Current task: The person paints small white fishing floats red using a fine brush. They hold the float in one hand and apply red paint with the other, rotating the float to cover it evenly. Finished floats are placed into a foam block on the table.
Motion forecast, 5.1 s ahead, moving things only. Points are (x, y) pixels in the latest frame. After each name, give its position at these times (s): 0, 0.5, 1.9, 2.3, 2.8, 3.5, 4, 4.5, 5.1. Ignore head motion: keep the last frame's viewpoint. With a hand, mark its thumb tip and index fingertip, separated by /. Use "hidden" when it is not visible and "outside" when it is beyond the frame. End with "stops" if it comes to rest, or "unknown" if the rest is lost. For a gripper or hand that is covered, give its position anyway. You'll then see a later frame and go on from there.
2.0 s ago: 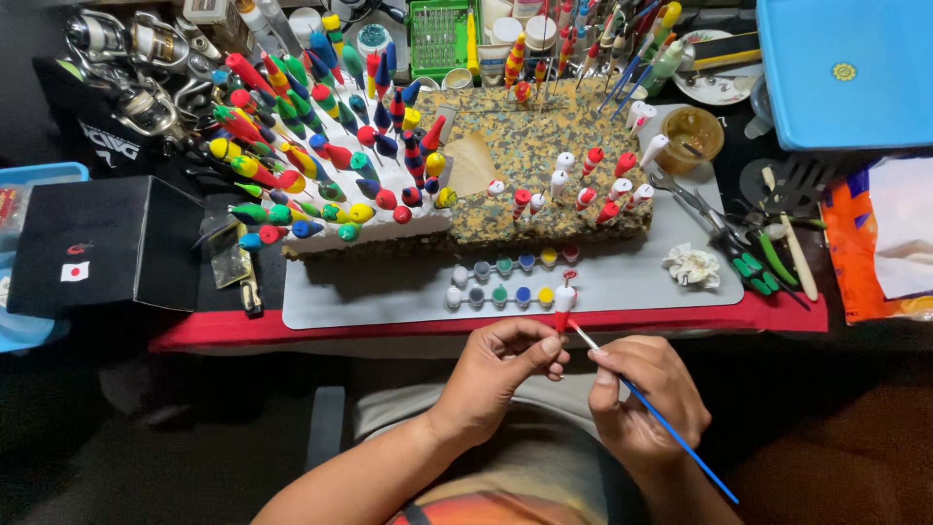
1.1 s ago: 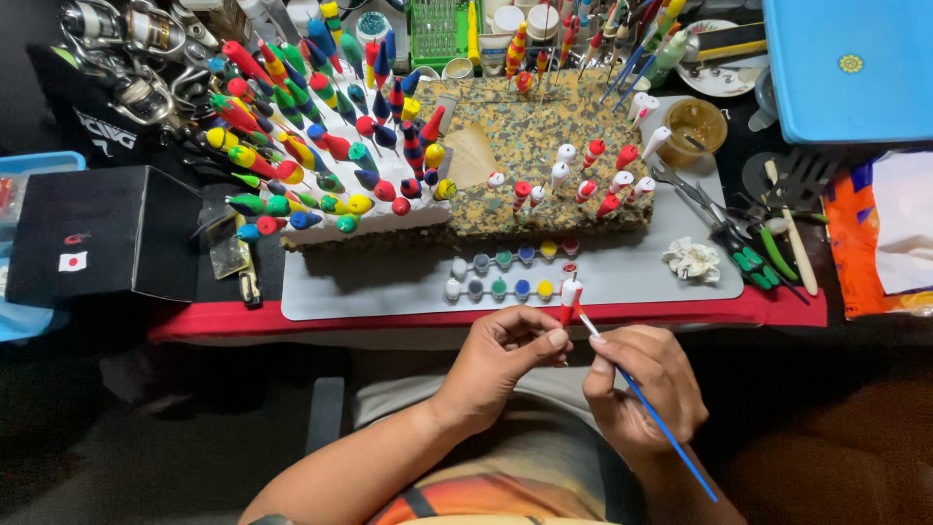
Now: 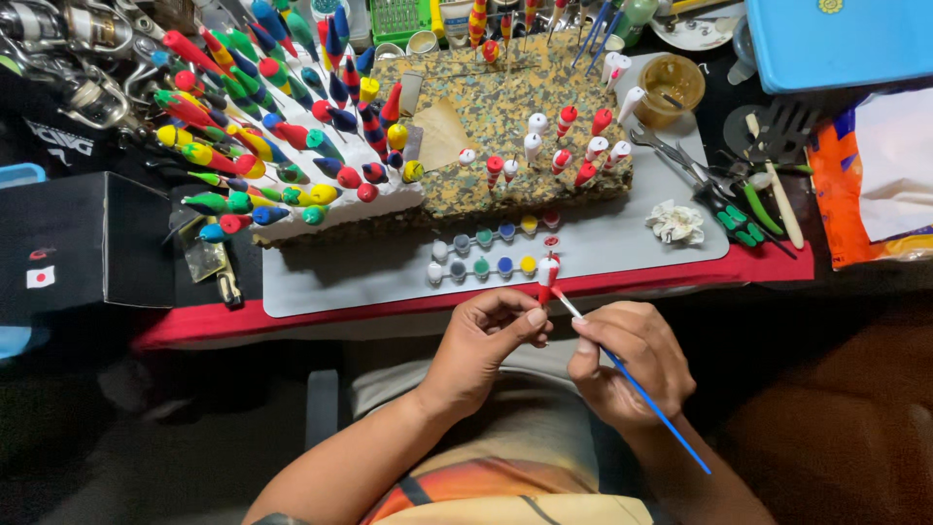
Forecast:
red and white fishing float: (547, 280) (545, 285) (549, 292) (555, 295) (559, 296) (553, 292) stops
blue-handled paintbrush: (631, 379) (634, 377) (683, 389) (681, 385) (686, 385) (661, 385) (644, 385) (651, 394) (653, 386)
right hand: (586, 335)/(578, 336) (588, 329)/(582, 327) (624, 344)/(611, 342) (624, 344)/(608, 345) (624, 344)/(610, 347) (610, 345)/(600, 349) (601, 340)/(593, 341) (604, 346)/(593, 347) (603, 340)/(597, 340)

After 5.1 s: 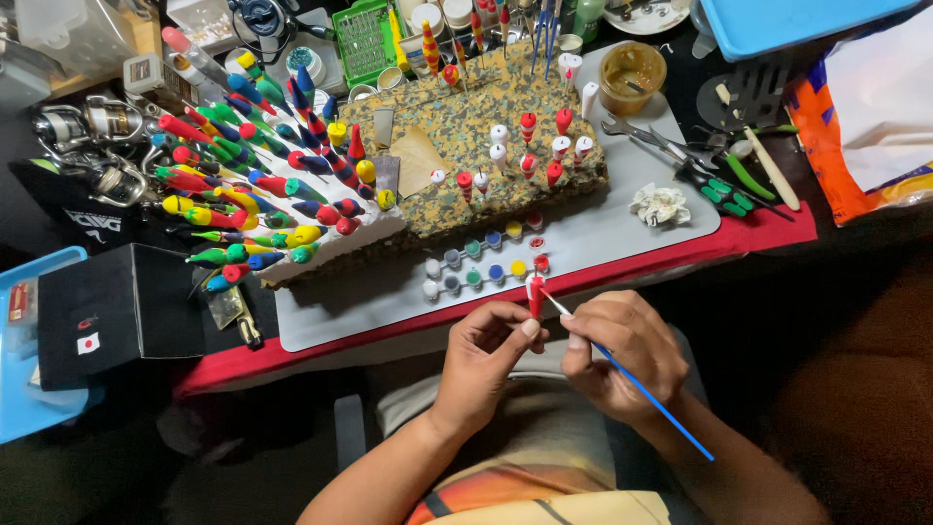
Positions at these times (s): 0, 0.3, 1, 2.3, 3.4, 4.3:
red and white fishing float: (535, 295) (534, 294) (534, 291) (538, 293) (514, 273) (515, 269)
blue-handled paintbrush: (627, 373) (623, 371) (611, 380) (622, 373) (661, 280) (566, 246)
left hand: (541, 333)/(537, 326) (540, 332)/(537, 325) (537, 329)/(532, 323) (537, 327)/(534, 320) (516, 310)/(522, 308) (515, 301)/(516, 297)
right hand: (573, 334)/(569, 336) (571, 331)/(568, 335) (557, 337)/(550, 345) (576, 327)/(565, 334) (620, 259)/(615, 257) (546, 264)/(534, 251)

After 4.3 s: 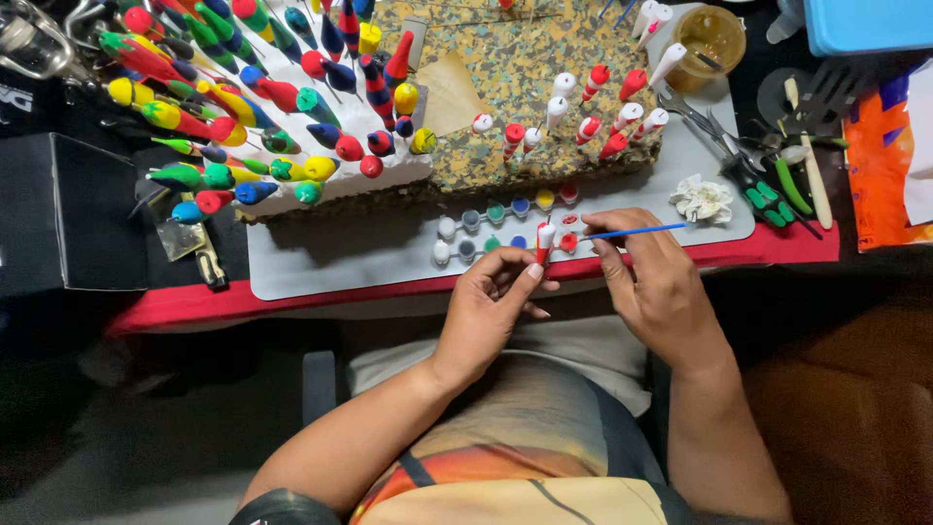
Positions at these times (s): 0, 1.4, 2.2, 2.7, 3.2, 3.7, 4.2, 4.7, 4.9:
red and white fishing float: (544, 242) (540, 236) (579, 295) (583, 297) (588, 297) (592, 292) (588, 292) (582, 286) (580, 283)
blue-handled paintbrush: (630, 232) (589, 231) (763, 412) (710, 443) (703, 445) (729, 441) (714, 433) (705, 435) (703, 429)
left hand: (539, 278)/(539, 272) (535, 270)/(539, 264) (579, 332)/(579, 325) (584, 330)/(586, 318) (585, 332)/(588, 323) (587, 328)/(590, 319) (586, 329)/(589, 321) (580, 324)/(582, 319) (578, 322)/(580, 317)
right hand: (601, 248)/(590, 230) (579, 251)/(564, 235) (697, 380)/(714, 374) (656, 387)/(661, 402) (650, 394)/(646, 404) (665, 384)/(667, 393) (662, 374)/(659, 388) (648, 386)/(646, 391) (639, 380)/(637, 382)

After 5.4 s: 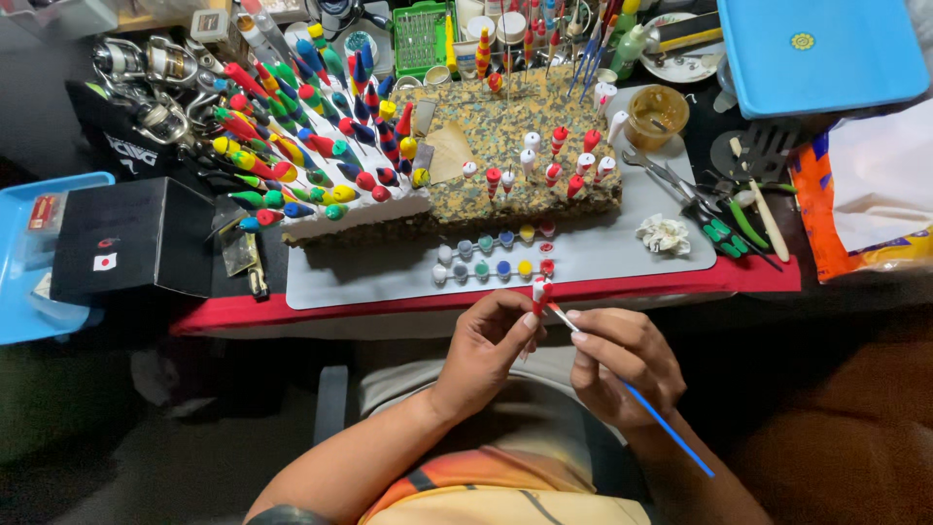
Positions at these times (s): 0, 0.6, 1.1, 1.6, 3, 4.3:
blue-handled paintbrush: (628, 385) (661, 384) (664, 386) (664, 390) (619, 380) (616, 376)
right hand: (580, 352)/(572, 347) (609, 352)/(607, 344) (614, 354)/(612, 346) (612, 358)/(609, 349) (577, 343)/(566, 339) (570, 338)/(559, 337)

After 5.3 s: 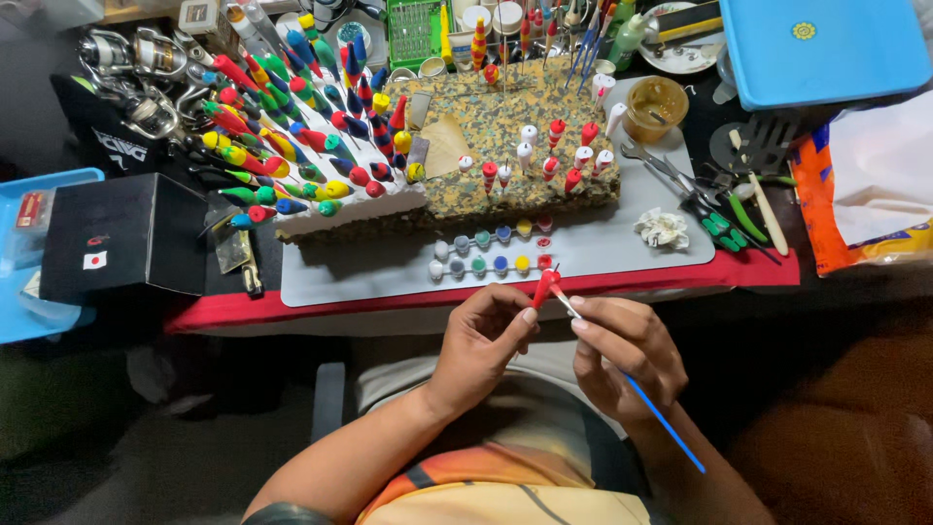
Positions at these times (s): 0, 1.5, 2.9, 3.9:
red and white fishing float: (544, 287) (542, 282) (487, 214) (470, 237)
blue-handled paintbrush: (628, 378) (634, 368) (632, 231) (632, 223)
left hand: (536, 320)/(536, 315) (533, 316)/(533, 310) (477, 242)/(474, 237) (451, 255)/(449, 250)
right hand: (585, 337)/(571, 333) (588, 333)/(572, 330) (606, 240)/(604, 240) (602, 236)/(603, 242)

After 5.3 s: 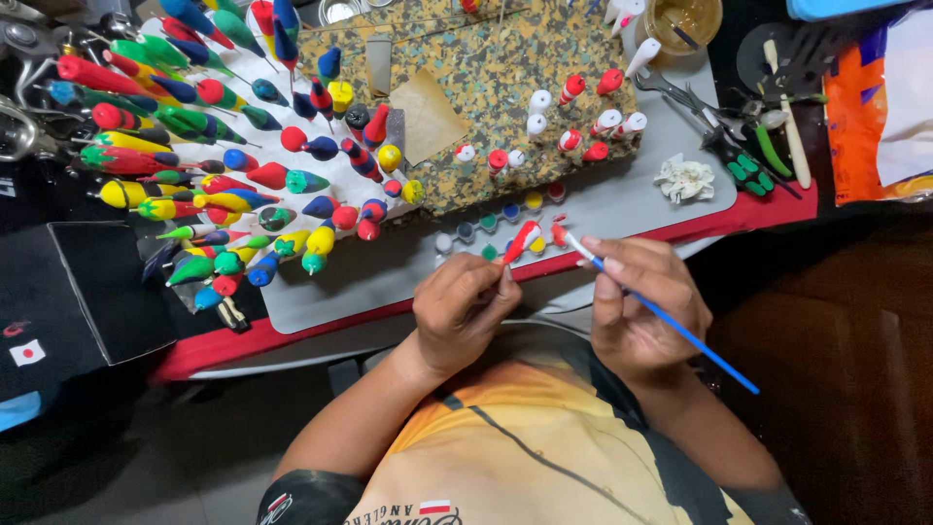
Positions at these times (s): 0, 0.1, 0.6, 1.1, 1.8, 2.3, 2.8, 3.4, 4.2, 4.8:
blue-handled paintbrush: (657, 311) (636, 330) (622, 335) (622, 321) (599, 329) (596, 348) (590, 338) (604, 335) (579, 330) (593, 319)
right hand: (602, 286)/(607, 275) (585, 306)/(591, 300) (565, 308)/(572, 301) (573, 297)/(584, 286) (551, 293)/(557, 287) (552, 311)/(556, 304) (547, 303)/(551, 299) (565, 302)/(566, 294) (541, 308)/(538, 295) (555, 297)/(551, 282)

